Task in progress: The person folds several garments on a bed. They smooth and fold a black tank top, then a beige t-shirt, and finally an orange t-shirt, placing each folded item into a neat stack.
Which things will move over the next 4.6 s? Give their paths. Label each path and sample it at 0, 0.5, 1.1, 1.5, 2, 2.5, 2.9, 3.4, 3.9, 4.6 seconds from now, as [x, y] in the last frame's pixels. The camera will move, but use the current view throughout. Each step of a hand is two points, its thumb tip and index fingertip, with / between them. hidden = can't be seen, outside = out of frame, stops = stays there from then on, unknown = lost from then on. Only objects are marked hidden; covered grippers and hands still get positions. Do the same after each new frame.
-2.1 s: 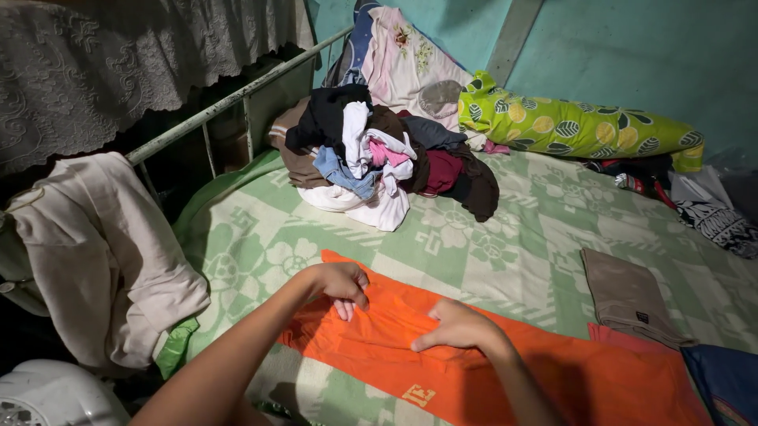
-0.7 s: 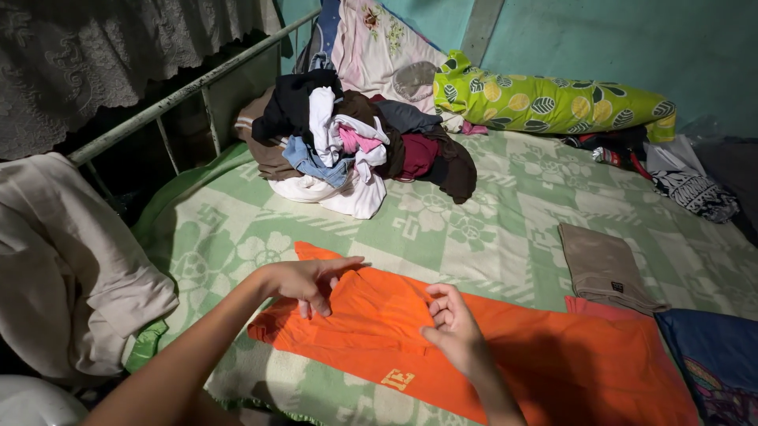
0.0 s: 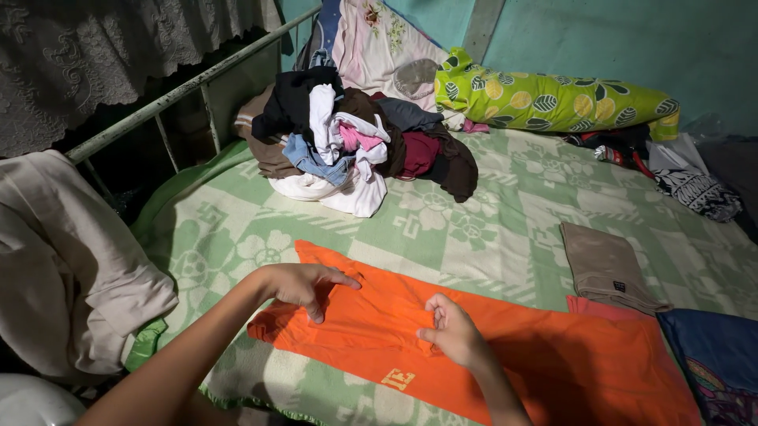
orange t-shirt: [486, 353] [484, 353] [465, 354] [468, 349] [453, 342] [479, 353] [479, 349] [467, 349] [450, 348] [482, 353]
left hand: [315, 323]/[357, 287] [344, 307]/[350, 261] [381, 297]/[375, 286] [453, 322]/[460, 295] [634, 409]/[635, 380] [648, 400]/[648, 391] outside/[670, 406] outside [670, 396]/[665, 366] [638, 344]/[647, 327]
right hand: [417, 333]/[429, 315] [425, 310]/[436, 308] [578, 309]/[577, 294] [620, 332]/[629, 295] [640, 414]/[649, 394] [675, 418]/[675, 396] [645, 363]/[646, 346] [611, 361]/[622, 341] [623, 367]/[624, 358] [651, 401]/[640, 386]

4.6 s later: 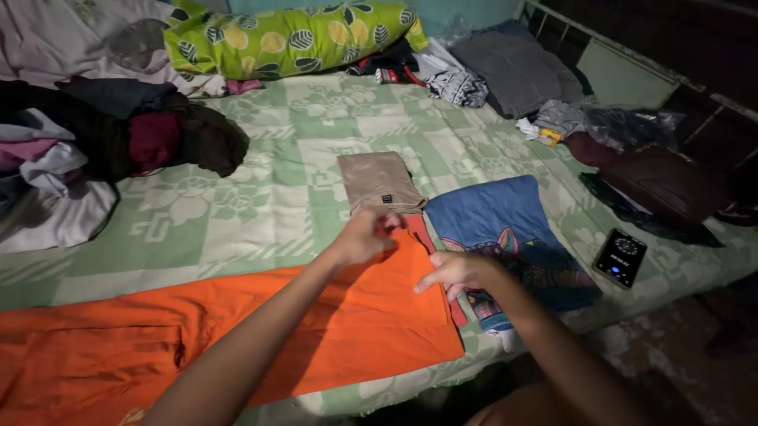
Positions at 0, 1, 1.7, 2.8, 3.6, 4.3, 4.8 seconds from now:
orange t-shirt: [243, 337] [223, 352] [116, 377] [63, 416] [88, 391] [61, 391] [52, 419]
left hand: [395, 246]/[396, 229] [90, 345]/[84, 351] outside/[22, 347] [78, 331]/[74, 301] [14, 337]/outside [133, 366]/[121, 317] [140, 338]/[191, 329]
right hand: [415, 289]/[415, 277] [364, 255]/[355, 244] [18, 357]/[42, 340] [181, 335]/[188, 292] [217, 335]/[250, 321] [235, 350]/[205, 324] [121, 308]/[100, 292]

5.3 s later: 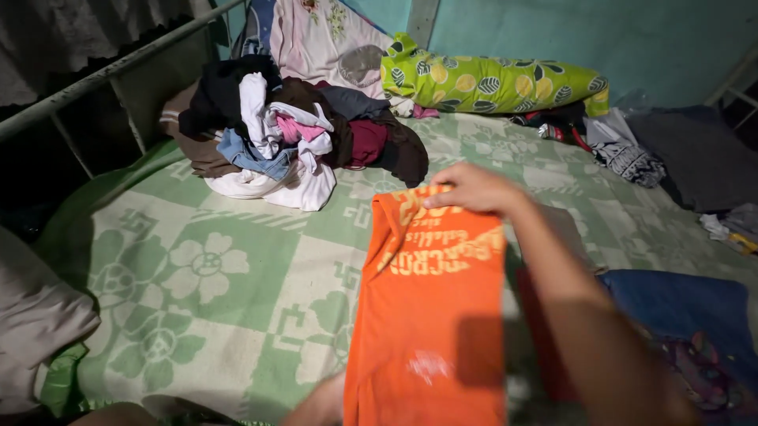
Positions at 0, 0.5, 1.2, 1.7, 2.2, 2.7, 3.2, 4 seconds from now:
orange t-shirt: [429, 308] [414, 320] [415, 331] [416, 336] [419, 331] [572, 348] [561, 365] [559, 346]
left hand: [380, 315]/[416, 340] [377, 348]/[377, 344] [376, 380]/[375, 369] [379, 288]/[369, 309] [411, 247]/[404, 242] [562, 262]/[561, 247] [515, 258]/[514, 252] [517, 240]/[514, 237]
right hand: [429, 203]/[432, 201] [450, 267]/[471, 284] [469, 382]/[458, 366] [458, 304]/[473, 319] [455, 274]/[451, 268] [648, 356]/[629, 335] [598, 279]/[592, 279] [591, 266]/[602, 255]

